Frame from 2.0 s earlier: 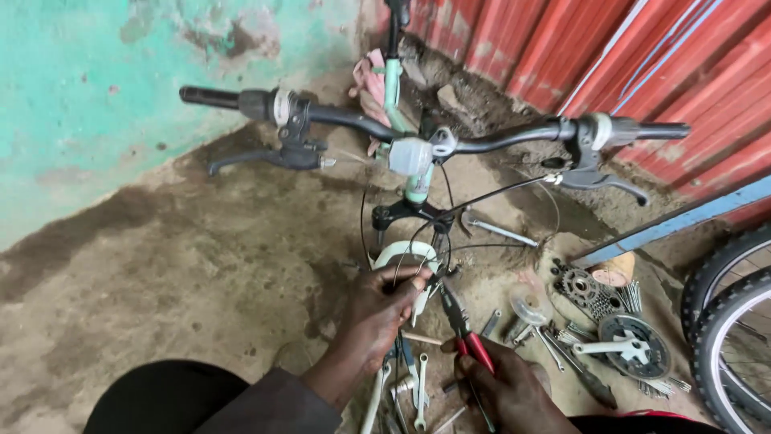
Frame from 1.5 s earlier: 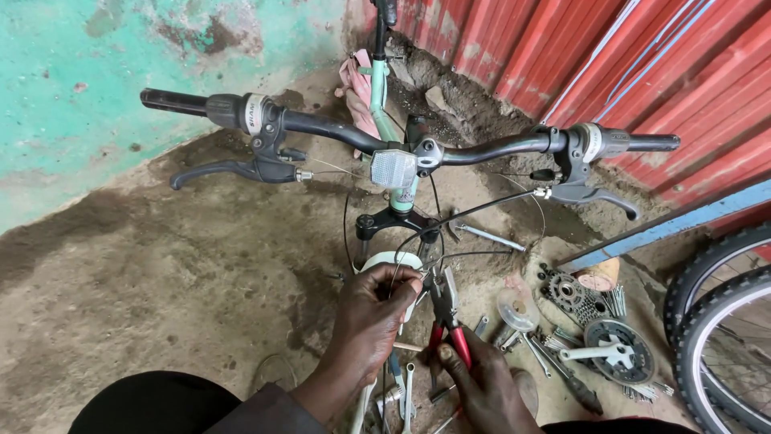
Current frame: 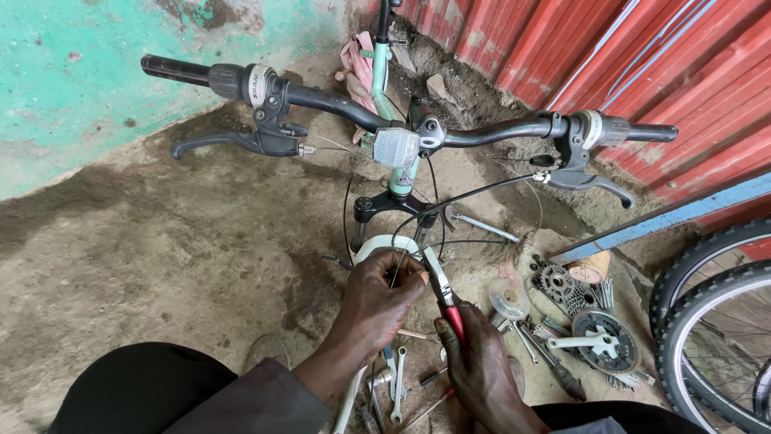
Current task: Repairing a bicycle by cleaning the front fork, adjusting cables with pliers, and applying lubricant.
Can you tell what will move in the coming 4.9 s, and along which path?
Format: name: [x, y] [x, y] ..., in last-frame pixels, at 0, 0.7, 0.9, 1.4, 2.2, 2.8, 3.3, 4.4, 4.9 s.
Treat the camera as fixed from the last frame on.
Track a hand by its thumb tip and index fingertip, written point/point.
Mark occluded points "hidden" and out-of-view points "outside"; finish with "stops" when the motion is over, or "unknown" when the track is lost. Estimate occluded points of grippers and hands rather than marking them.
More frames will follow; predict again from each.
red-handled pliers: [447, 299] [444, 299] [442, 304] [452, 305] [498, 289] [477, 289] [501, 280] [484, 292] [500, 288]
thin steel brake cable: [399, 265] [397, 273] [400, 278] [423, 284] [431, 295] [436, 297] [425, 286] [435, 308] [450, 320]
left hand: [423, 287]/[419, 279] [436, 282]/[417, 287] [439, 287]/[413, 284] [452, 289]/[429, 300] [428, 315]/[460, 292] [440, 313]/[446, 312] [437, 311]/[436, 307] [440, 306]/[440, 319] [450, 342]/[458, 351]
right hand: [438, 326]/[439, 317] [442, 318]/[447, 309] [435, 315]/[442, 323] [443, 321]/[448, 328] [458, 304]/[453, 296] [447, 308]/[448, 315] [475, 295]/[466, 296] [463, 299]/[466, 297] [474, 290]/[462, 309]

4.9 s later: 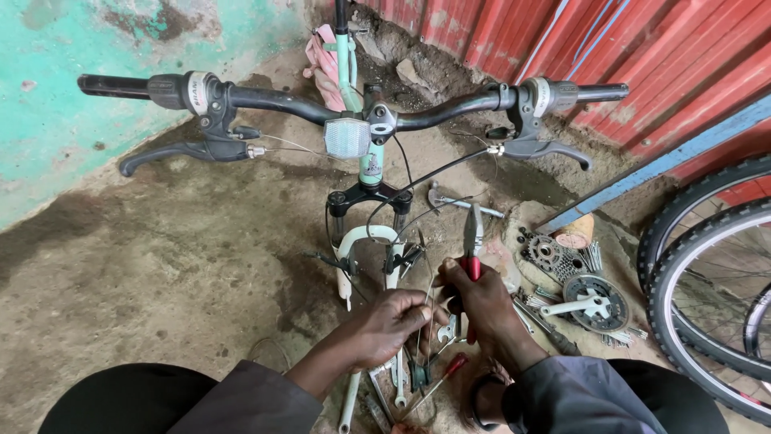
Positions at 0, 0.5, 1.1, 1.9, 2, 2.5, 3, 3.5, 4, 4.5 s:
red-handled pliers: [473, 258] [504, 256] [458, 282] [501, 264] [510, 265] [535, 252] [378, 380] [409, 334] [455, 266] [454, 275]
thin steel brake cable: [429, 295] [396, 309] [400, 283] [378, 281] [379, 283] [358, 288] [370, 263] [357, 266] [392, 261] [409, 278]
left hand: [431, 317]/[440, 325] [400, 306]/[409, 312] [409, 280]/[406, 306] [383, 282]/[395, 281] [382, 283]/[395, 282] [354, 307]/[364, 309] [375, 246]/[395, 258] [365, 241]/[389, 241] [380, 268]/[390, 259] [401, 281]/[402, 290]
right hand: [449, 263]/[440, 283] [487, 257]/[473, 252] [429, 298]/[427, 294] [483, 265]/[476, 256] [492, 264]/[485, 259] [529, 241]/[518, 235] [387, 368]/[386, 382] unknown

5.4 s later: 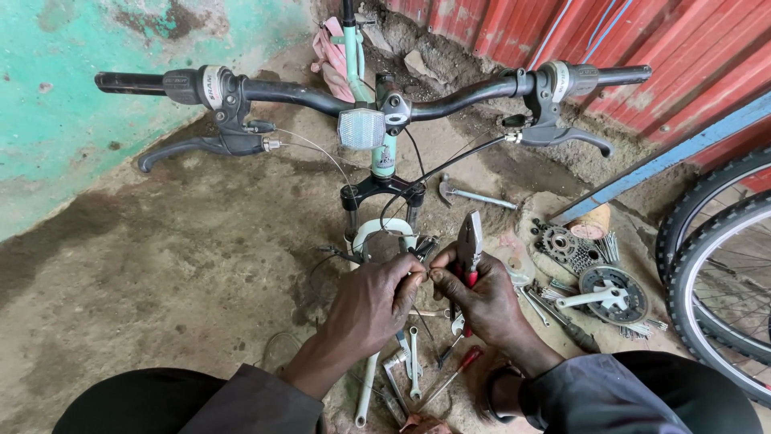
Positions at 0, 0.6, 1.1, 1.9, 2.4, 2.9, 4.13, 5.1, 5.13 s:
red-handled pliers: [470, 265] [483, 259] [459, 325] [524, 265] [497, 281] [523, 290] [515, 327] [478, 311] [479, 310]
thin steel brake cable: [424, 271] [409, 286] [373, 271] [358, 231] [347, 187] [347, 207] [347, 221] stops
left hand: [416, 275]/[413, 279] [413, 278]/[413, 279] [359, 273]/[368, 272] [375, 265]/[364, 240] [376, 210]/[366, 213] [413, 246]/[427, 232] [443, 248]/[439, 238] [395, 301]/[376, 302] [394, 290]/[376, 295]
right hand: [433, 278]/[431, 272] [453, 261]/[443, 250] [450, 330]/[452, 342] [467, 251]/[458, 256] [459, 290]/[450, 290] [428, 308]/[421, 310] [427, 331]/[417, 339] [451, 331]/[464, 323] [449, 328]/[464, 321]

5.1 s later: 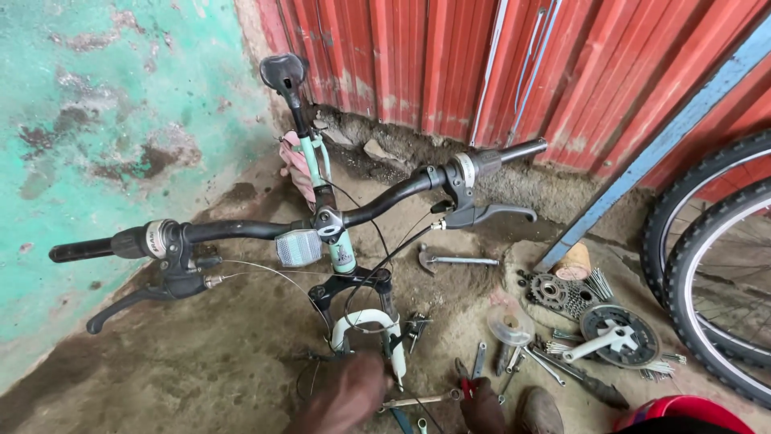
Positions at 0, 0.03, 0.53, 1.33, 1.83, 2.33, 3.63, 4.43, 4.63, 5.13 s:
red-handled pliers: [465, 383] [466, 383] [458, 347] stops
thin steel brake cable: [319, 307] [318, 309] [304, 292] [304, 294] [322, 313] [322, 328] [305, 305] [323, 313] [326, 305] [323, 302]
left hand: [384, 386]/[366, 389] [381, 374]/[364, 382] [344, 349]/[337, 340] [346, 323]/[332, 331] [350, 380]/[353, 375] [372, 386]/[359, 365] [450, 371]/[429, 362] [383, 405]/[387, 394] [382, 378]/[380, 375] [373, 400]/[379, 386]
right hand: [462, 398]/[475, 385] [460, 395]/[474, 383] outside outside outside outside [500, 349]/[490, 346] [422, 338]/[416, 326] [418, 339]/[410, 315] [449, 345]/[462, 337]

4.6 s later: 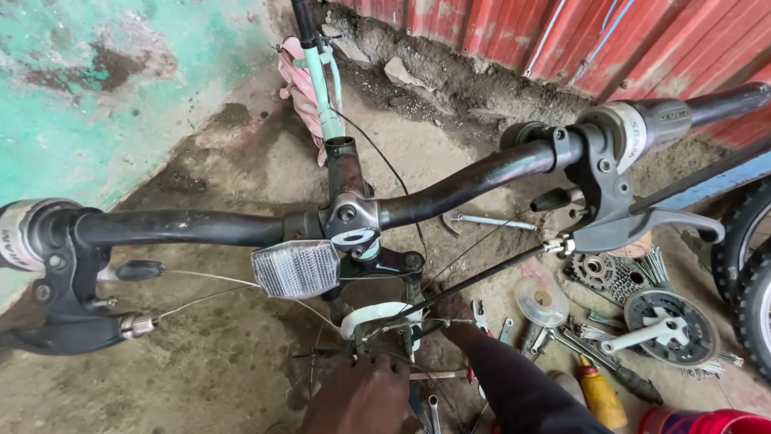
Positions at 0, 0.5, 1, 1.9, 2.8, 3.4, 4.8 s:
yellow oil bottle with red cap: [600, 395] [600, 395] [603, 369] [464, 397] hidden hidden hidden
thin steel brake cable: [325, 317] [320, 307] [332, 328] [308, 315] [257, 306] stops
left hand: [394, 389]/[391, 381] [382, 413]/[389, 392] [402, 420]/[400, 377] [418, 403]/[401, 364] outside/[385, 382] outside outside/[417, 420]
right hand: [430, 308]/[423, 282] [467, 323]/[482, 314] [569, 367]/[621, 366] [479, 342]/[489, 324] outside [499, 387]/[490, 392] outside/[429, 400]

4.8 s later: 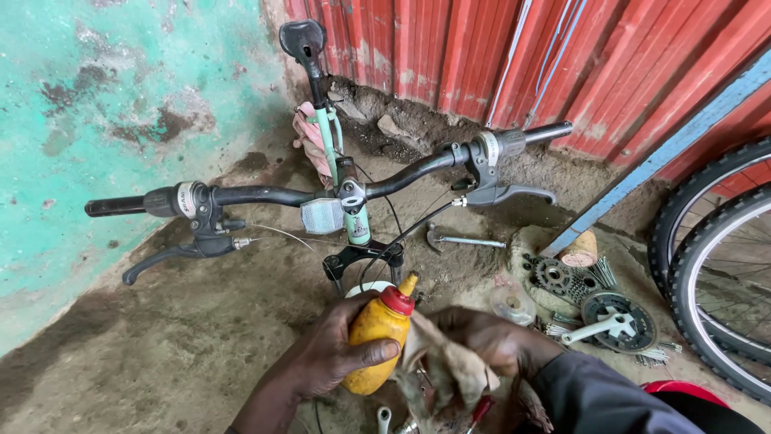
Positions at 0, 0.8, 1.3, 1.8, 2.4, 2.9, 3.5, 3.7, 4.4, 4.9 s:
yellow oil bottle with red cap: [377, 338] [378, 352] [389, 334] [391, 331] [399, 349] [406, 345] [402, 342] [398, 351] [397, 344] [398, 351]
dirty beige rag: [446, 368] [436, 314] [441, 318] [452, 304] [448, 312] [475, 318] [466, 315] [452, 317] [438, 344] [444, 323]
left hand: [394, 353]/[403, 317] [401, 375]/[387, 327] [405, 362]/[391, 315] [410, 361]/[400, 318] [421, 376]/[418, 324] [426, 381]/[425, 327] [422, 379]/[423, 325] [416, 376]/[419, 332] [414, 365]/[400, 315] [410, 370]/[419, 325]
right hand: [438, 351]/[414, 337] [434, 325]/[430, 316] [437, 310]/[430, 296] [455, 284]/[443, 264] [453, 296]/[431, 291] [494, 317]/[457, 273] [466, 305]/[447, 275] [452, 329]/[435, 300] [434, 310]/[422, 305] [449, 301]/[429, 281]

